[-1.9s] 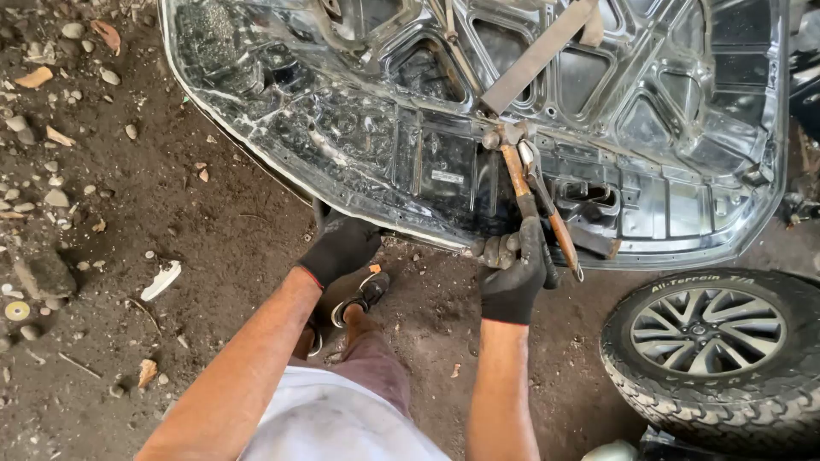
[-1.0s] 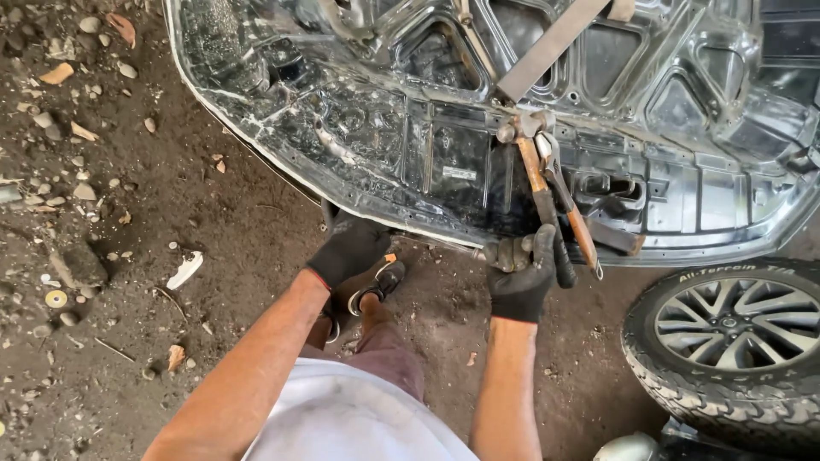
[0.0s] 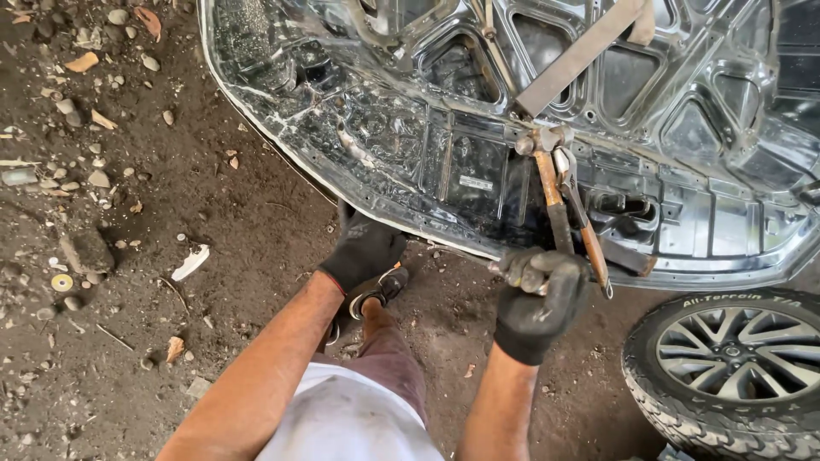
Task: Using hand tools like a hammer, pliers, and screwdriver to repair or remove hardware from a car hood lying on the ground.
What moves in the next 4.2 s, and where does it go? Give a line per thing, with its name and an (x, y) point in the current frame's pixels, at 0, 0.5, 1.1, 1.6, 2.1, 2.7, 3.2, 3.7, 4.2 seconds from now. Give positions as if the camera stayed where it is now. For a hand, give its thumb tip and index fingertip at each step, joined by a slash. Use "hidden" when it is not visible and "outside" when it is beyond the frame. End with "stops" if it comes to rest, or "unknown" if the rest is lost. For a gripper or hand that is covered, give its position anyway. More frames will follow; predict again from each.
left hand: (401, 239)/(405, 220) (412, 252)/(409, 224) (409, 242)/(411, 222) (408, 251)/(412, 225) (413, 255)/(405, 214) (509, 258)/(518, 207) (513, 247)/(521, 226) (504, 249)/(497, 194) (513, 259)/(518, 230)
right hand: (574, 274)/(543, 268) (579, 288)/(542, 285) (570, 256)/(539, 268) (554, 226)/(553, 199) (550, 225)/(535, 239) (554, 229)/(540, 220) (547, 211)/(541, 222) (547, 231)/(539, 214) (517, 233)/(512, 235)

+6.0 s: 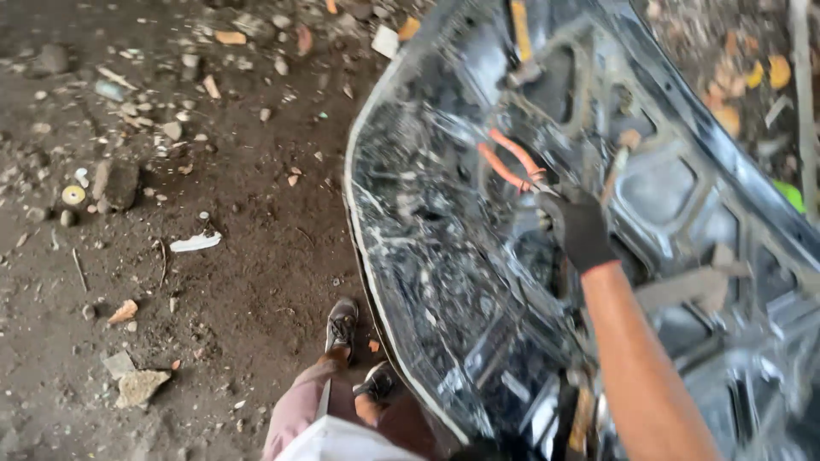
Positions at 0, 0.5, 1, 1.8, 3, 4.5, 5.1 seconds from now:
orange-handled pliers: (523, 173) (488, 415) outside outside outside outside outside
left hand: outside/(497, 452) outside outside outside outside outside outside

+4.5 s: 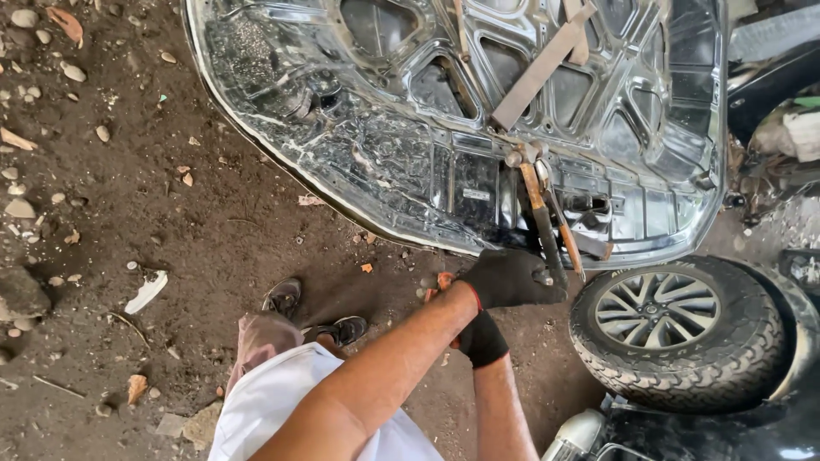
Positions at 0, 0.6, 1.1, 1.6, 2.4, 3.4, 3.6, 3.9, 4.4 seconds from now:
large flat-head screwdriver: (539, 275) (548, 259) (431, 227) (474, 221) (456, 210) (445, 220) (446, 221) (451, 219) (457, 220)
orange-handled pliers: (442, 284) (455, 358) (464, 344) (473, 337) (471, 315) (431, 305) stops
left hand: (563, 298)/(545, 286) (575, 278)/(545, 273) (437, 186)/(445, 210) (492, 178)/(489, 199) (492, 145)/(481, 176) (487, 150)/(476, 183) (489, 151)/(478, 185) (492, 155)/(482, 189) (492, 157)/(480, 192)
right hand: (440, 314)/(435, 288) (444, 335)/(431, 325) (459, 348)/(452, 334) (467, 350)/(460, 334) (461, 335)/(466, 334) (425, 315)/(419, 316) (425, 311)/(420, 315) (426, 310)/(425, 321) (428, 313)/(437, 310)

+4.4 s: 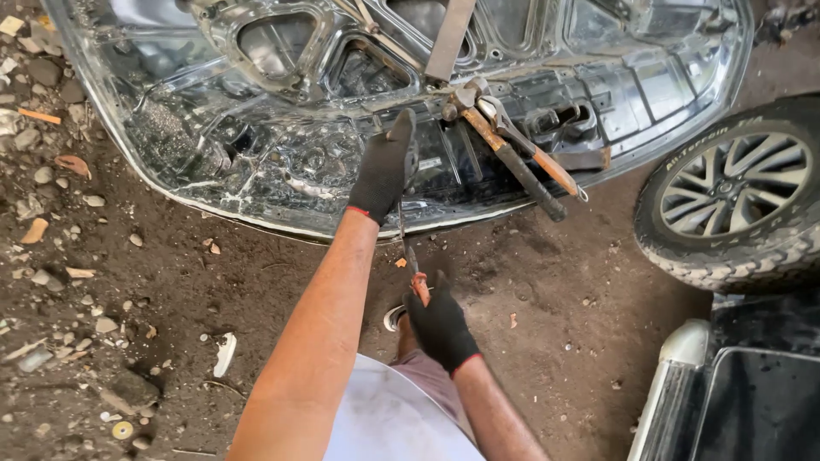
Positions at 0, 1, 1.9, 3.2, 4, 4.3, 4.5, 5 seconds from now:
left hand: (409, 116)/(415, 157) (402, 117)/(410, 155) (392, 125)/(405, 161) (395, 121)/(401, 155) (394, 117)/(396, 157) (403, 123)/(406, 164) (407, 129)/(411, 167) (397, 138)/(401, 171)
right hand: (410, 295)/(424, 287) (412, 297)/(415, 304) (414, 295)/(414, 286) (407, 302)/(411, 296) (408, 329)/(404, 313) (411, 314)/(413, 305) (401, 300)/(405, 300) (405, 296)/(419, 293)

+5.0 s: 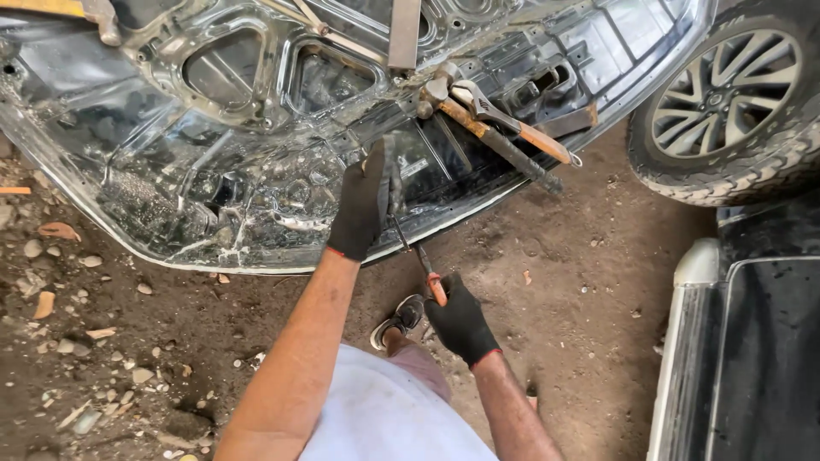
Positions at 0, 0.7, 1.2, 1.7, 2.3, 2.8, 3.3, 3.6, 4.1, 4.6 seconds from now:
large flat-head screwdriver: (392, 215) (406, 231) (400, 223) (408, 233) (387, 249) (396, 303) (391, 310) (395, 341) (407, 323) (412, 318)
left hand: (382, 149)/(395, 182) (405, 175)/(406, 205) (391, 154)/(393, 183) (404, 168)/(403, 188) (413, 264)/(405, 251) (432, 304)/(426, 286) (419, 298)/(414, 289) (421, 323)/(416, 314) (437, 302)/(433, 293) (446, 309)/(436, 300)
right hand: (428, 298)/(441, 289) (426, 306)/(435, 303) (425, 305)/(434, 303) (421, 305)/(426, 297) (419, 302)/(427, 300) (418, 300)/(427, 297) (423, 295)/(428, 287) (418, 295)/(423, 288) (423, 288)/(428, 283) (418, 280)/(418, 278)

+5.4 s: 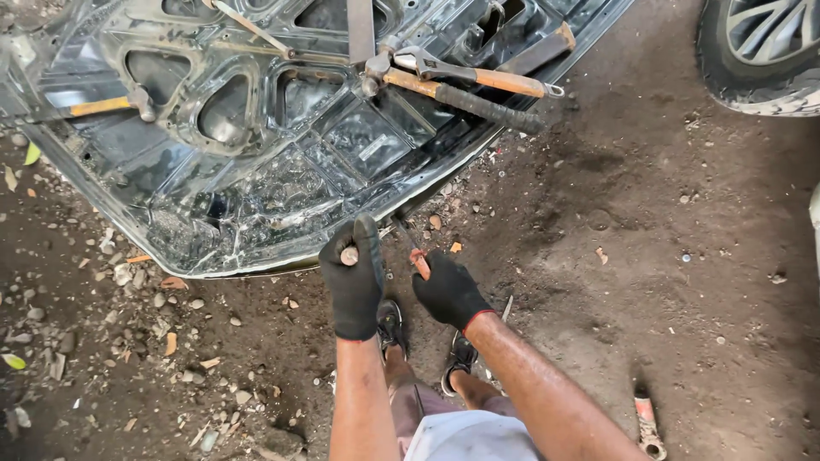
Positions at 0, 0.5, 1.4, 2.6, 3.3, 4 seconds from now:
large flat-head screwdriver: (350, 255) (349, 252) (345, 253) (354, 227) (348, 239) (302, 264)
orange-handled pliers: (416, 256) (420, 257) (415, 266) (434, 177) (392, 143) (392, 143)
left hand: (362, 220)/(368, 247) (361, 219)/(372, 228) (359, 217)/(365, 245) (366, 193)/(369, 225) (371, 208)/(358, 197) (354, 207)/(349, 197)
right hand: (415, 272)/(419, 262) (419, 277)/(415, 260) (406, 288)/(411, 273) (428, 201)/(429, 184) (315, 259)/(298, 240) (289, 249)/(278, 258)

